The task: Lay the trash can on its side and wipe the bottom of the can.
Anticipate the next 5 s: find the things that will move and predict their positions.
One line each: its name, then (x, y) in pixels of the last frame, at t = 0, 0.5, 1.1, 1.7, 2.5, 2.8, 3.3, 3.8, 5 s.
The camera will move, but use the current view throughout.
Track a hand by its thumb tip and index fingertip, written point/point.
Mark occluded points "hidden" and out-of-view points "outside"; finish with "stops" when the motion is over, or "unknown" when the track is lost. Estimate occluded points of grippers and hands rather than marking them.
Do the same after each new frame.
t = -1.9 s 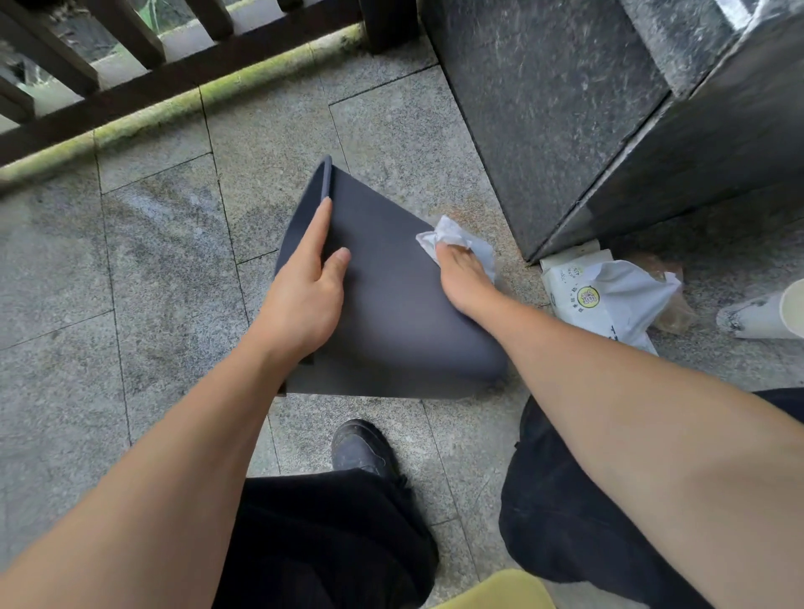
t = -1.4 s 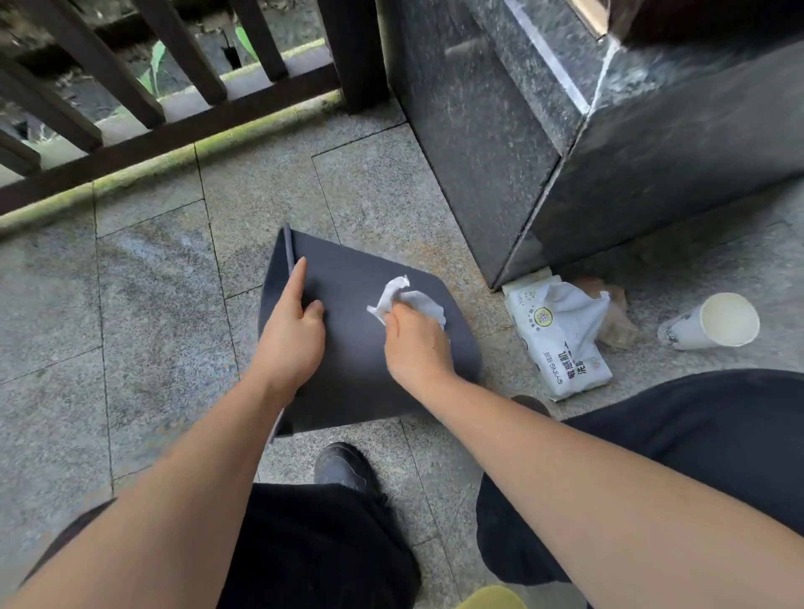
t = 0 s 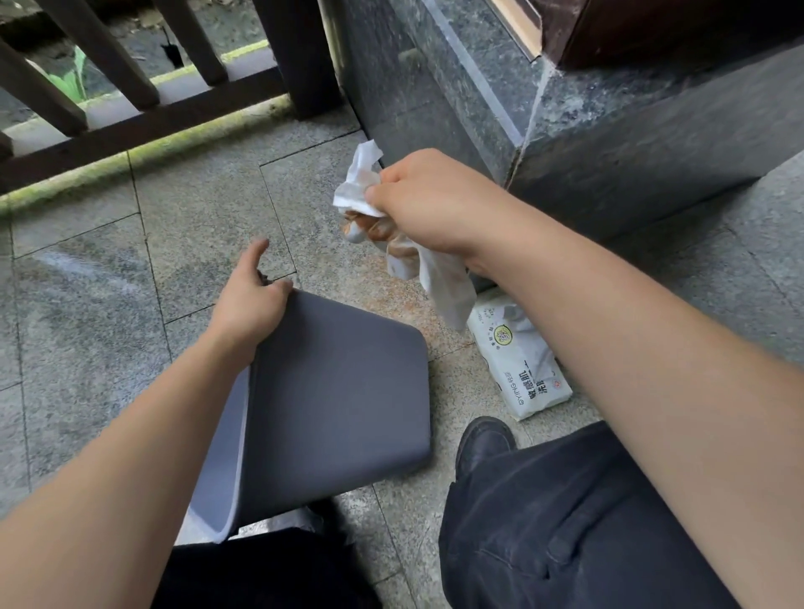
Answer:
gray plastic trash can: (324, 402) (332, 360) (339, 395) (349, 347) (316, 335) (321, 344) (318, 340) (315, 334) (318, 326)
crumpled white tissue: (402, 245) (420, 218) (397, 225) (410, 244) (364, 264) (358, 276) (378, 265) (397, 269) (419, 268)
left hand: (288, 275)/(266, 234) (263, 305)/(236, 245) (216, 329)/(177, 300) (262, 302)/(213, 244) (223, 285)/(184, 242) (228, 281)/(193, 246) (223, 282)/(189, 251) (233, 270)/(197, 242) (235, 269)/(211, 227)
right hand: (381, 204)/(366, 234) (408, 182)/(408, 210) (365, 183)/(385, 212) (362, 203)/(372, 241) (357, 266)/(350, 262) (354, 285)/(354, 273) (364, 274)/(349, 235) (363, 265)/(364, 234) (404, 264)/(396, 242)

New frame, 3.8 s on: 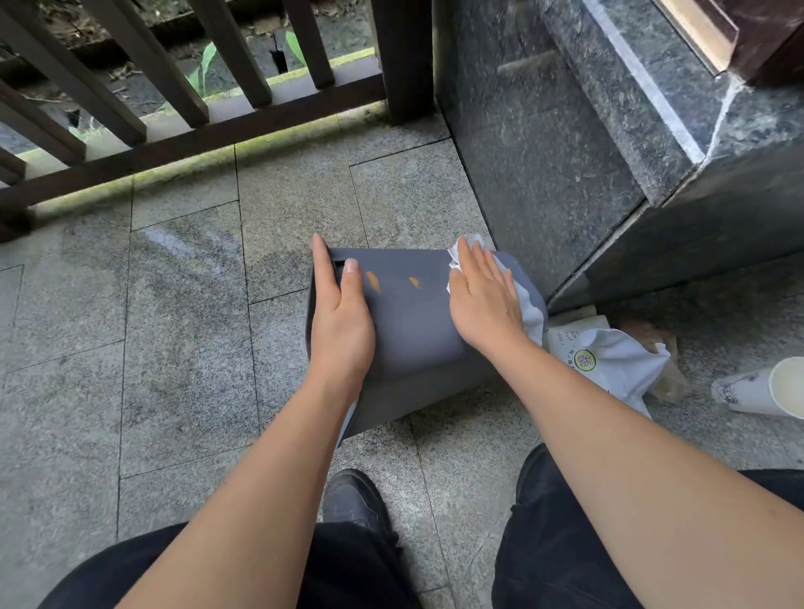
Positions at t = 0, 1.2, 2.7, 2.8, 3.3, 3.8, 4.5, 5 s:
gray plastic trash can: (415, 333) (420, 326) (406, 312) (404, 308) (402, 333) (409, 320) (427, 327) (433, 328)
crumpled white tissue: (492, 279) (510, 280) (466, 297) (442, 290) (477, 288) (471, 282) (524, 175) (486, 220)
left hand: (351, 261)/(318, 232) (353, 261)/(336, 219) (358, 243)/(347, 206) (362, 241)/(353, 202) (317, 275)/(302, 245) (397, 225)/(378, 189) (390, 266)/(348, 239) (361, 220)/(335, 211)
right hand: (460, 270)/(461, 240) (497, 274)/(489, 252) (441, 283)/(448, 251) (410, 284)/(416, 248) (453, 279)/(448, 256) (428, 276)/(436, 232) (539, 113)/(494, 102) (493, 166)/(452, 179)

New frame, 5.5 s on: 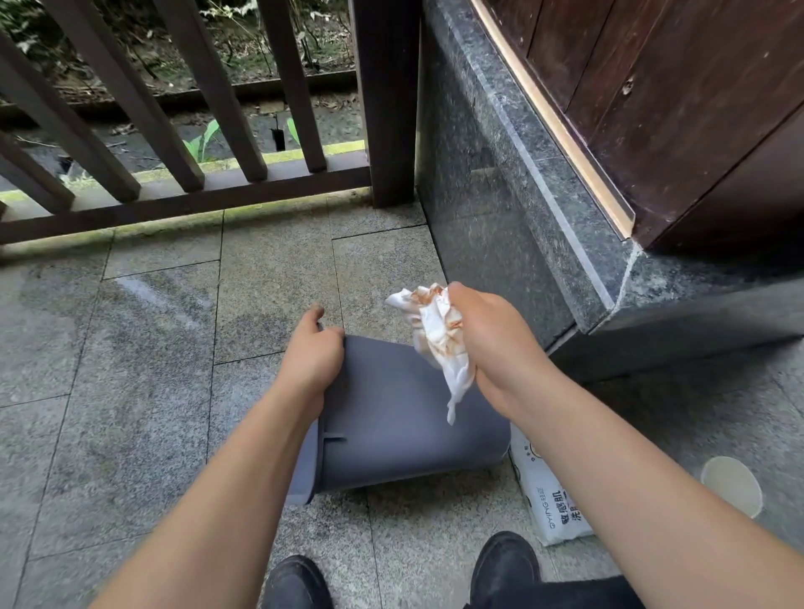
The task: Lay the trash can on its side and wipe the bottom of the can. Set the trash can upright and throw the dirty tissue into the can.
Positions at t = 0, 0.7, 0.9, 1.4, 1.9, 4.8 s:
gray plastic trash can: (396, 421) (380, 424) (378, 422) (395, 398) (366, 419) (381, 266)
crumpled white tissue: (440, 337) (453, 341) (456, 344) (407, 407) (450, 387) (449, 298)
left hand: (334, 326)/(319, 300) (353, 374)/(329, 332) (349, 371)/(336, 329) (332, 349)/(323, 325) (302, 354)/(296, 322) (415, 295)/(394, 256)
right hand: (446, 292)/(417, 309) (457, 301)/(437, 311) (459, 306)/(443, 317) (358, 402)/(339, 376) (427, 379)/(412, 363) (480, 274)/(451, 273)

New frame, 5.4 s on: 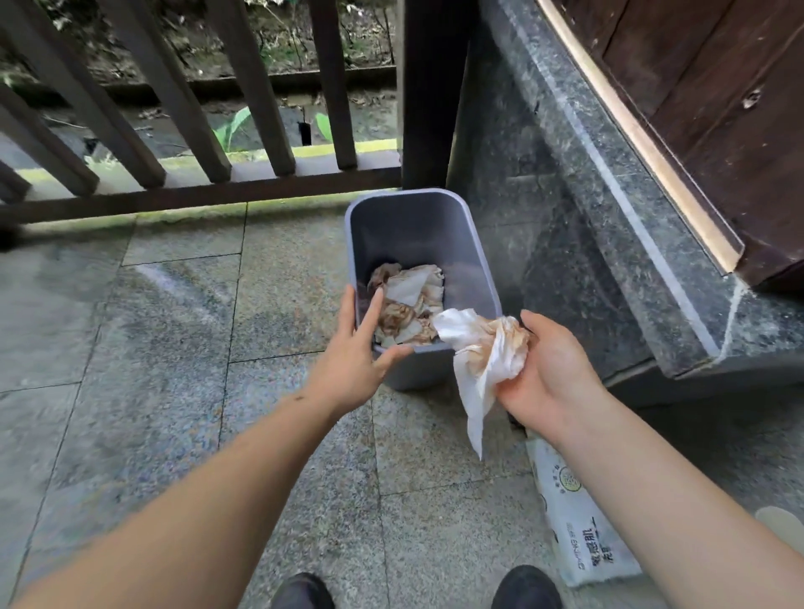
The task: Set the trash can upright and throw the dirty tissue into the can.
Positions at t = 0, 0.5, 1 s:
crumpled white tissue: (484, 358) (428, 249) (409, 318)
left hand: (412, 345)/(381, 287) (405, 343)/(379, 294) (404, 343)/(352, 286)
right hand: (511, 322)/(478, 323) (433, 236)/(433, 212) (409, 289)/(422, 261)

